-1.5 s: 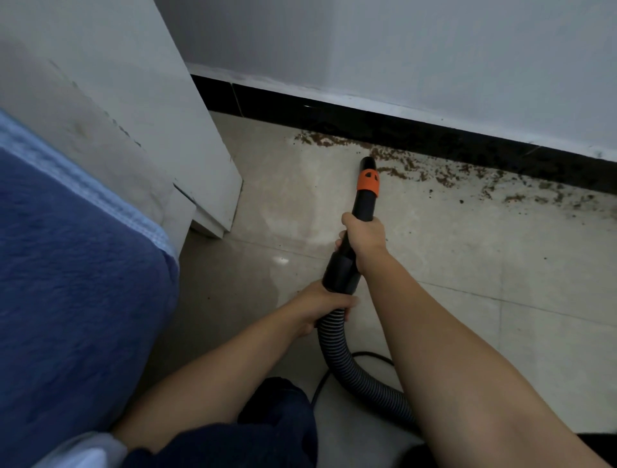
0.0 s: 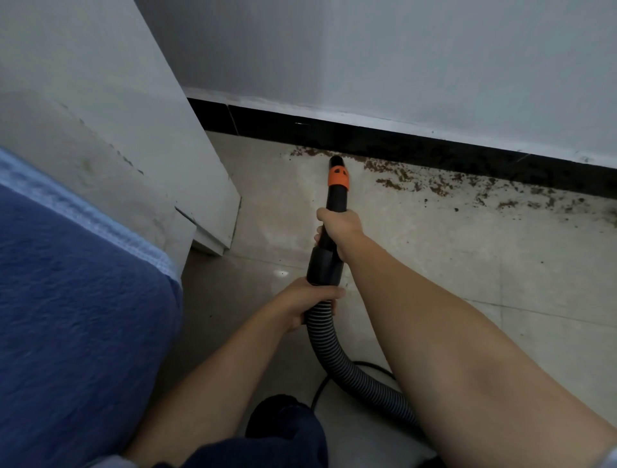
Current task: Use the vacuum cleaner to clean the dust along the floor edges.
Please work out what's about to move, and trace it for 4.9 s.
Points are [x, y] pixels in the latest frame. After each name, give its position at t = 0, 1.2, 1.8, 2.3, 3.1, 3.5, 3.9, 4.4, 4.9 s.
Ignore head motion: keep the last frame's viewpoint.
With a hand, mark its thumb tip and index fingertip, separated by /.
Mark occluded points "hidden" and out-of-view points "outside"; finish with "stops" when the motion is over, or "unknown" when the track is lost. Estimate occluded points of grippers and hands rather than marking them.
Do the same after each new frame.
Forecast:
black vacuum hose with orange-collared nozzle: [325, 265] [356, 266] [324, 253] [312, 250] [354, 307] [420, 325] [495, 352] [493, 382] [457, 334]
left hand: [342, 298]/[338, 297] [369, 300]/[365, 299] [342, 283]/[338, 284] [337, 274]/[334, 273] [378, 335]/[377, 336] [437, 368]/[431, 364] [514, 400]/[501, 387] [517, 425]/[501, 410] [482, 373]/[473, 369]
right hand: [316, 218]/[324, 217] [350, 219]/[357, 220] [306, 207]/[314, 208] [286, 208]/[293, 207] [332, 255]/[338, 252] [410, 273]/[415, 273] [488, 298]/[492, 300] [471, 322]/[480, 323] [443, 281]/[450, 280]

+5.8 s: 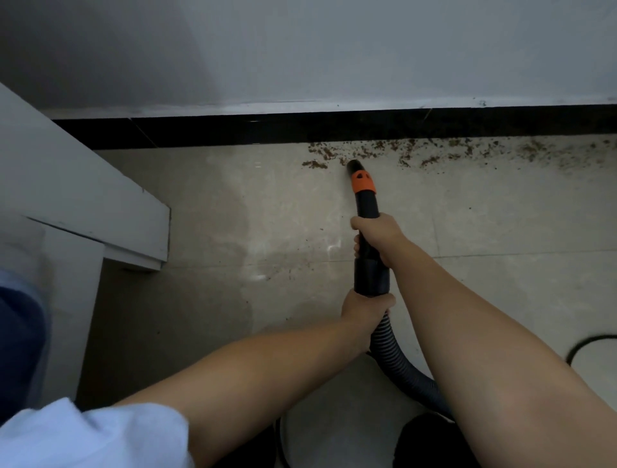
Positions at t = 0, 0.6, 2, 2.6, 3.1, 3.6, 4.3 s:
black vacuum hose with orange-collared nozzle: [371, 275] [324, 273] [369, 258] [363, 250] [316, 250] [338, 244] [368, 235]
left hand: [395, 304]/[390, 302] [349, 302]/[341, 298] [386, 289]/[377, 285] [381, 278]/[376, 276] [339, 274]/[333, 271] [354, 275]/[350, 271] [386, 264]/[380, 262]
right hand: [349, 230]/[355, 226] [307, 226]/[313, 225] [352, 214]/[358, 212] [345, 206]/[351, 204] [294, 206]/[301, 204] [326, 198]/[333, 197] [357, 189]/[363, 190]

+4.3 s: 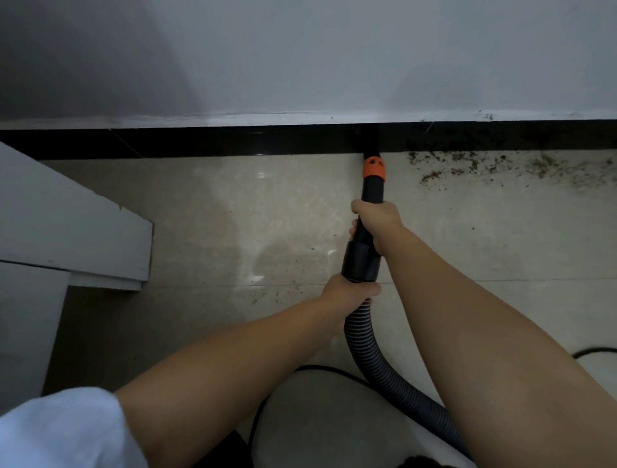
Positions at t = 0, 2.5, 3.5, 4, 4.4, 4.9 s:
black vacuum hose with orange-collared nozzle: [361, 261] [509, 323] [566, 316] [545, 310] [519, 308] [555, 289]
left hand: [378, 293]/[372, 291] [545, 368]/[521, 367] [602, 352]/[586, 343] [579, 342]/[567, 338] [556, 338]/[538, 333] [588, 323]/[570, 315]
right hand: [350, 210]/[357, 211] [480, 271]/[487, 272] [539, 262]/[545, 261] [514, 258]/[520, 257] [490, 259]/[495, 257] [536, 238]/[537, 237]

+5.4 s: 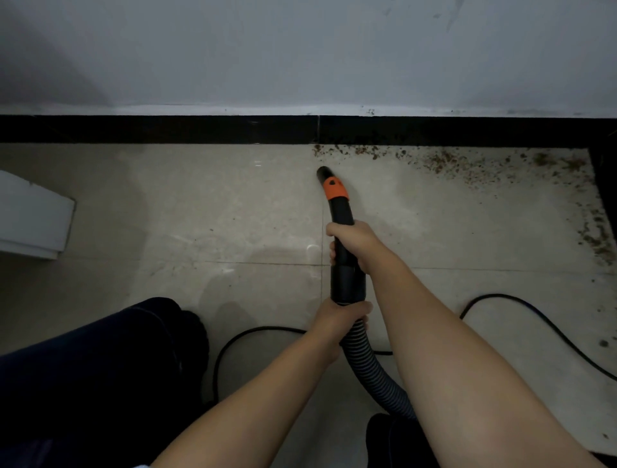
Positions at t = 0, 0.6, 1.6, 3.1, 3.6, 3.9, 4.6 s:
black vacuum hose with orange-collared nozzle: [348, 283] [380, 262] [328, 258] [332, 250] [324, 251] [337, 245] [388, 281]
left hand: [371, 308]/[367, 305] [394, 293]/[388, 289] [347, 285]/[342, 282] [351, 274]/[346, 272] [344, 273]/[338, 272] [354, 271]/[350, 267] [412, 311]/[403, 308]
right hand: [326, 236]/[331, 233] [375, 218]/[381, 219] [314, 213]/[319, 212] [317, 207]/[322, 205] [303, 209]/[308, 207] [329, 199]/[334, 199] [377, 232]/[383, 231]

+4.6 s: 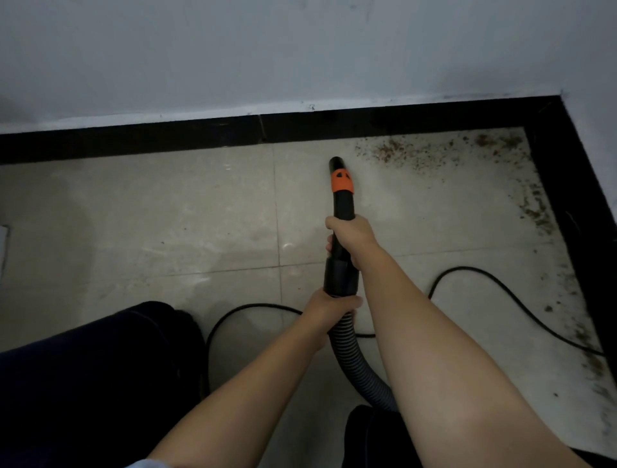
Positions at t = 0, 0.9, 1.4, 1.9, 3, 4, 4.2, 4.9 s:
black vacuum hose with orange-collared nozzle: [341, 275] [391, 283] [405, 275] [398, 262] [420, 246] [357, 243] [369, 238] [390, 245]
left hand: [365, 302]/[359, 299] [407, 315]/[401, 314] [414, 310]/[411, 307] [409, 293]/[404, 289] [430, 275]/[425, 272] [371, 269]/[365, 267] [382, 262]/[376, 260] [403, 271]/[397, 270]
right hand: [326, 228]/[332, 225] [382, 232]/[388, 233] [400, 227]/[406, 229] [394, 214]/[400, 214] [418, 201]/[424, 202] [347, 197]/[352, 196] [366, 190]/[372, 189] [383, 196]/[389, 196]

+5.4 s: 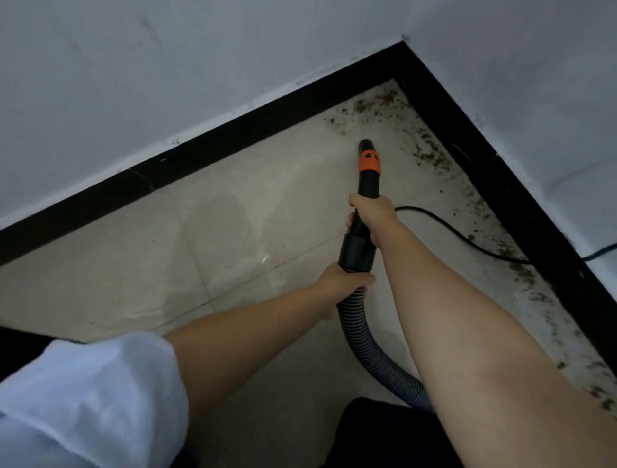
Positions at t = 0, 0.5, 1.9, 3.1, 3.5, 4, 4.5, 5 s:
black vacuum hose with orange-collared nozzle: [357, 253] [364, 245] [331, 223] [337, 208] [380, 208] [380, 199] [360, 213] [374, 199]
left hand: [374, 283]/[369, 282] [385, 273]/[378, 272] [355, 248]/[347, 248] [349, 234]/[344, 230] [390, 237]/[384, 232] [390, 227]/[384, 224] [375, 240]/[370, 239] [386, 226]/[380, 222]
right hand: [347, 205]/[353, 205] [353, 196]/[358, 195] [316, 177]/[321, 177] [328, 162]/[335, 164] [377, 164]/[383, 165] [375, 155]/[382, 154] [346, 167]/[352, 166] [366, 154]/[372, 154]

